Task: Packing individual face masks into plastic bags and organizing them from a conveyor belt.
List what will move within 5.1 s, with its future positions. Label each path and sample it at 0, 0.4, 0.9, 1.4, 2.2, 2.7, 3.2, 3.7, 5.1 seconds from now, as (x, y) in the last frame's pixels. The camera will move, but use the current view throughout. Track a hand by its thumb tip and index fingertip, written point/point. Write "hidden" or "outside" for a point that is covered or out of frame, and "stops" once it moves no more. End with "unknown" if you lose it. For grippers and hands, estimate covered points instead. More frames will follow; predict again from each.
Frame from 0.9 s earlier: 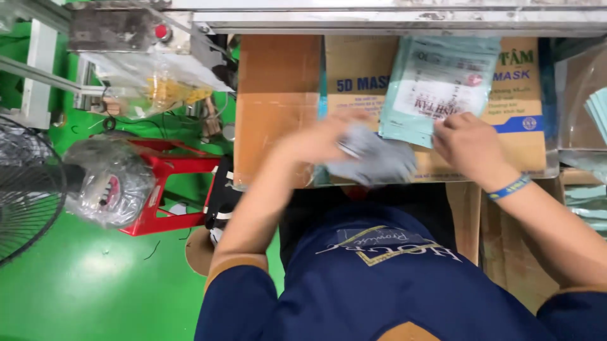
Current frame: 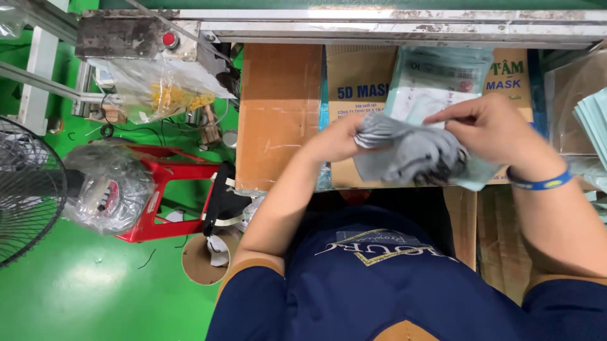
stack of grey face masks: (417, 152) (408, 118) (423, 192) (418, 206) (435, 138) outside outside outside hidden
mint-green plastic mask bag: (453, 142) (453, 108) (431, 190) (416, 197) (429, 115) outside outside outside hidden
stack of grey face masks: hidden hidden hidden outside outside outside outside outside (286, 147)
left hand: (387, 152)/(394, 138) (384, 131)/(387, 117) (414, 202)/(416, 183) (391, 186)/(392, 169) (354, 117)/(350, 112) (376, 149)/(392, 151) (287, 29)/outside outside (314, 163)/(308, 135)
right hand: (449, 125)/(431, 120) (391, 144)/(394, 108) (401, 181)/(400, 143) (406, 183)/(405, 179) (468, 76)/(481, 80) (372, 225)/(359, 211) (459, 146)/(452, 137) (406, 107)/(400, 98) (334, 152)/(329, 129)

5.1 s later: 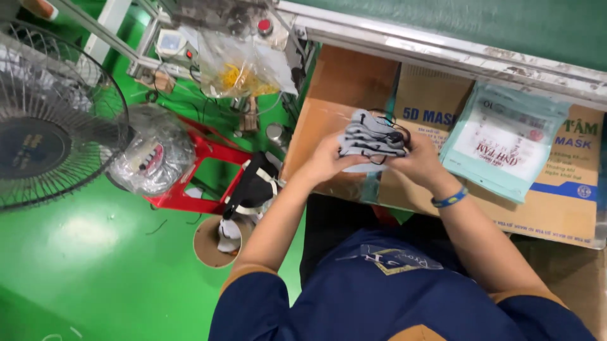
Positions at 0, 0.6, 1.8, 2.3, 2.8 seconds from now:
stack of grey face masks: (374, 138) (356, 143) (361, 154) (403, 137) (377, 111)
left hand: (364, 166)/(364, 138) (349, 166)/(349, 154) (363, 172)/(360, 133) (377, 183)/(375, 132) (357, 136)/(354, 122)
right hand: (383, 159)/(383, 138) (386, 164)/(393, 153) (374, 172)/(374, 147) (385, 175)/(385, 156) (479, 171)/(477, 159)

